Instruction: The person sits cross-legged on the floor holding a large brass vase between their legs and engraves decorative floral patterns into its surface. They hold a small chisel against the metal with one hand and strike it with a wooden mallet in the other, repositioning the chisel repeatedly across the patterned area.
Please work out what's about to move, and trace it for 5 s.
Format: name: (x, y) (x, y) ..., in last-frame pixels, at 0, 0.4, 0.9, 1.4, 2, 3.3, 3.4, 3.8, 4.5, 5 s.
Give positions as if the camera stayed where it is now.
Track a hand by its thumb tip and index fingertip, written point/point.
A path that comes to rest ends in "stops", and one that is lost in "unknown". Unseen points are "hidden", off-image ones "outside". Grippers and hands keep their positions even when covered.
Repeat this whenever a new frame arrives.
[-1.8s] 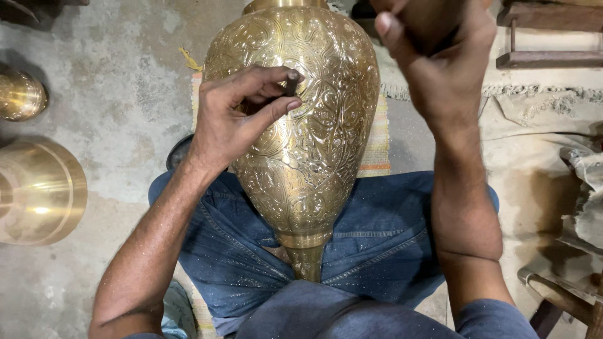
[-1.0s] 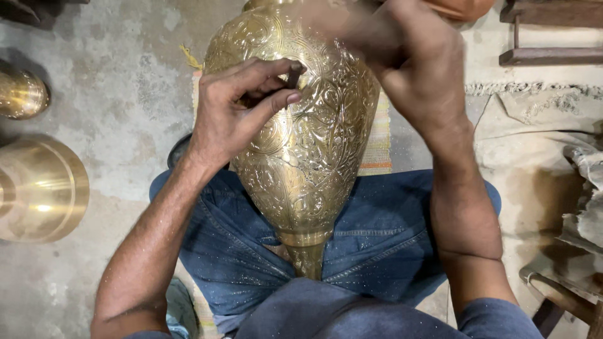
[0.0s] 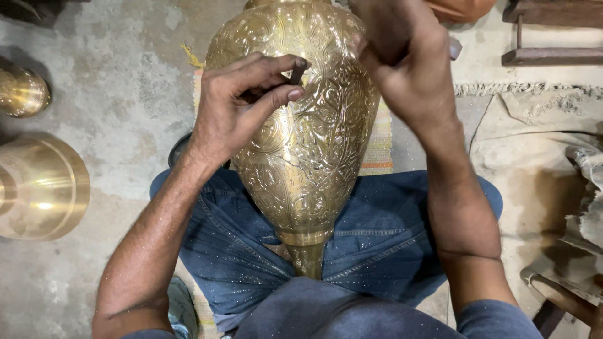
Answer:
small metal chisel: (296, 76) (297, 76) (299, 76) (301, 76) (302, 76) (300, 80) (301, 78) (285, 71) (289, 72) (290, 71)
wooden mallet: (391, 26) (351, 43) (388, 32) (380, 38) (371, 34) (346, 54) (382, 34) (357, 29) (390, 21) (362, 40)
left hand: (294, 92)/(292, 68) (296, 94)/(296, 67) (297, 95)/(298, 68) (299, 96)/(299, 69) (296, 97)/(301, 71) (292, 98)/(297, 74) (293, 97)/(298, 70) (286, 85)/(281, 55) (286, 89)/(285, 59) (289, 87)/(288, 62)
right hand: (364, 51)/(375, 19) (368, 50)/(376, 11) (368, 51)/(377, 30) (365, 58)/(368, 30) (362, 42)/(368, 7) (368, 56)/(372, 26) (367, 59)/(371, 33) (378, 37)/outside (369, 36)/(387, 22) (376, 46)/(384, 15)

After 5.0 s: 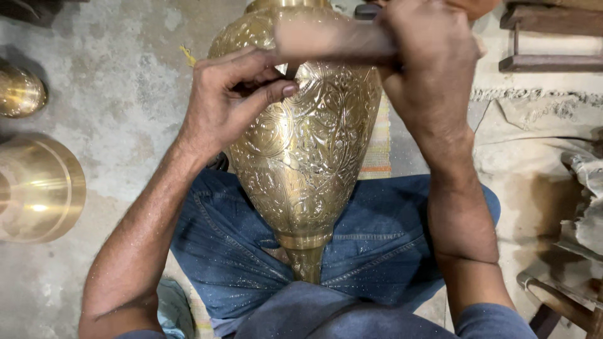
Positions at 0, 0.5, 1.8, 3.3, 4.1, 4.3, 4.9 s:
small metal chisel: (290, 74) (290, 76) (294, 72) (297, 77) (209, 80) (207, 78) (274, 71)
wooden mallet: (363, 44) (360, 51) (359, 47) (358, 45) (395, 34) (403, 32) (385, 4)
left hand: (289, 90)/(289, 65) (291, 87)/(289, 63) (294, 87)/(295, 61) (291, 96)/(299, 68) (211, 75)/(213, 67) (210, 76)/(212, 66) (279, 83)/(271, 62)
right hand: (376, 51)/(385, 20) (382, 40)/(389, 16) (381, 54)/(383, 37) (368, 62)/(384, 19) (374, 58)/(387, 52) (382, 59)/(400, 65) (374, 32)/outside

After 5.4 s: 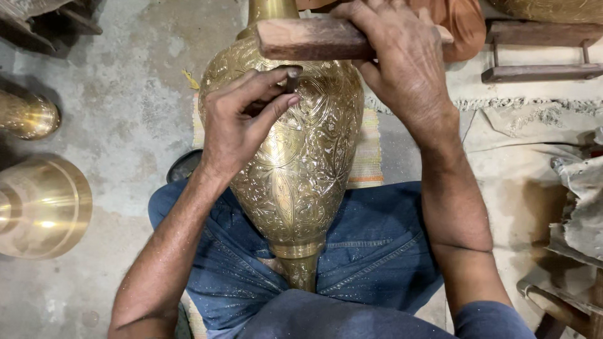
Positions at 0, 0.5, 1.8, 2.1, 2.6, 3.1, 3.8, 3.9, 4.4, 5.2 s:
wooden mallet: (347, 39) (350, 53) (374, 31) (347, 55) (349, 51) (359, 31) (363, 34) (349, 42) (357, 27) (369, 32)
right hand: (357, 50)/(343, 10) (355, 51)/(372, 24) (359, 54)/(362, 30) (356, 58)/(363, 40) (363, 53)/(363, 33) (373, 46)/(374, 12) (358, 56)/(366, 37) (361, 47)/(362, 22) (346, 43)/(369, 27) (358, 53)/(365, 35)

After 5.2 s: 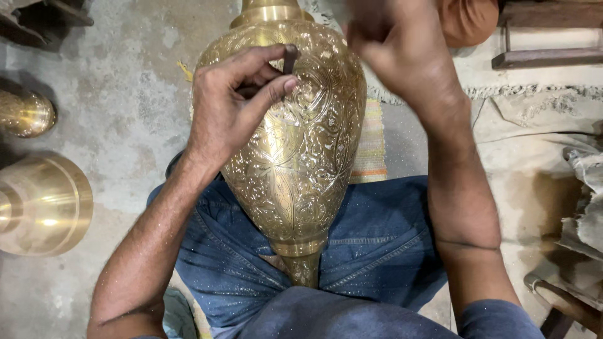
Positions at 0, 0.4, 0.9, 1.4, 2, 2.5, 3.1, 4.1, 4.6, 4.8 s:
wooden mallet: (372, 17) (374, 15) (362, 20) (350, 42) (388, 14) (387, 13) (359, 24) (382, 18) (348, 29) (359, 43)
right hand: (361, 40)/(368, 20) (357, 33)/(368, 17) (363, 43)/outside (370, 40)/(369, 20) (359, 24)/(386, 23) (361, 22)/(387, 25) (359, 33)/(369, 14) (365, 34)/(372, 19) (373, 35)/(374, 16) (376, 41)/(371, 20)

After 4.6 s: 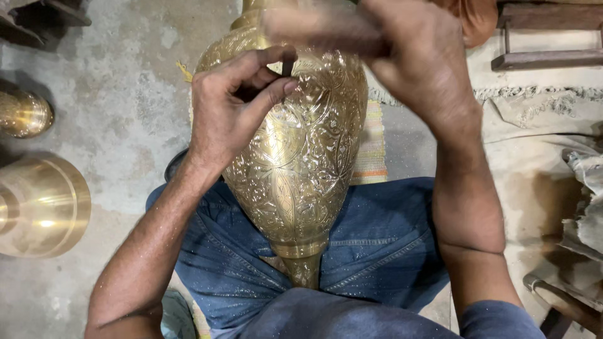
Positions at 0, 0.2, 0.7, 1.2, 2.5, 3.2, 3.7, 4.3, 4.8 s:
wooden mallet: (349, 30) (360, 44) (369, 24) (345, 40) (333, 41) (353, 27) (353, 38) (375, 18) (380, 21)
left hand: (288, 86)/(279, 66) (288, 84)/(282, 57) (286, 84)/(278, 64) (286, 85)/(279, 68) (288, 85)/(283, 68) (283, 84)/(277, 55) (282, 79)/(275, 53) (284, 81)/(279, 53) (287, 81)/(279, 57)
right hand: (374, 36)/(375, 18) (377, 42)/(373, 21) (367, 34)/(369, 25) (361, 43)/(362, 24) (358, 51)/(361, 22) (367, 28)/(376, 0) (371, 42)/(369, 20) (364, 38)/(380, 24) (372, 42)/(363, 19)

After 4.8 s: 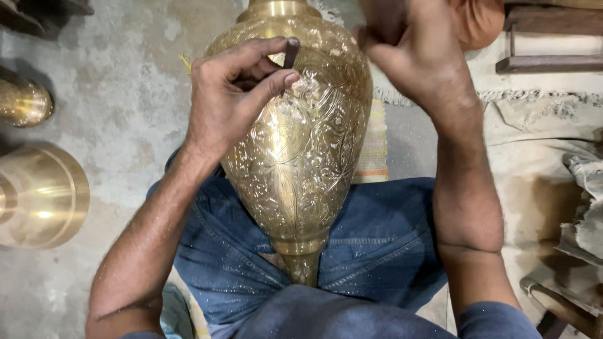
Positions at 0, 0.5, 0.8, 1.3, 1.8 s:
large engraved brass vase: (288, 133) (288, 133) (288, 133) (291, 132) (301, 133)
small metal chisel: (288, 62) (288, 62) (290, 65) (172, 97) (208, 101)
wooden mallet: (386, 19) (370, 16) (363, 19) (394, 36) (404, 44)
left hand: (290, 77)/(283, 52) (289, 77)/(283, 49) (290, 78)/(282, 51) (172, 82)/(175, 76) (211, 92)/(216, 89)
right hand: (377, 40)/(369, 16) (377, 38)/(384, 11) (373, 39)/(370, 7) (364, 49)/(378, 37) (376, 39)/(388, 53)

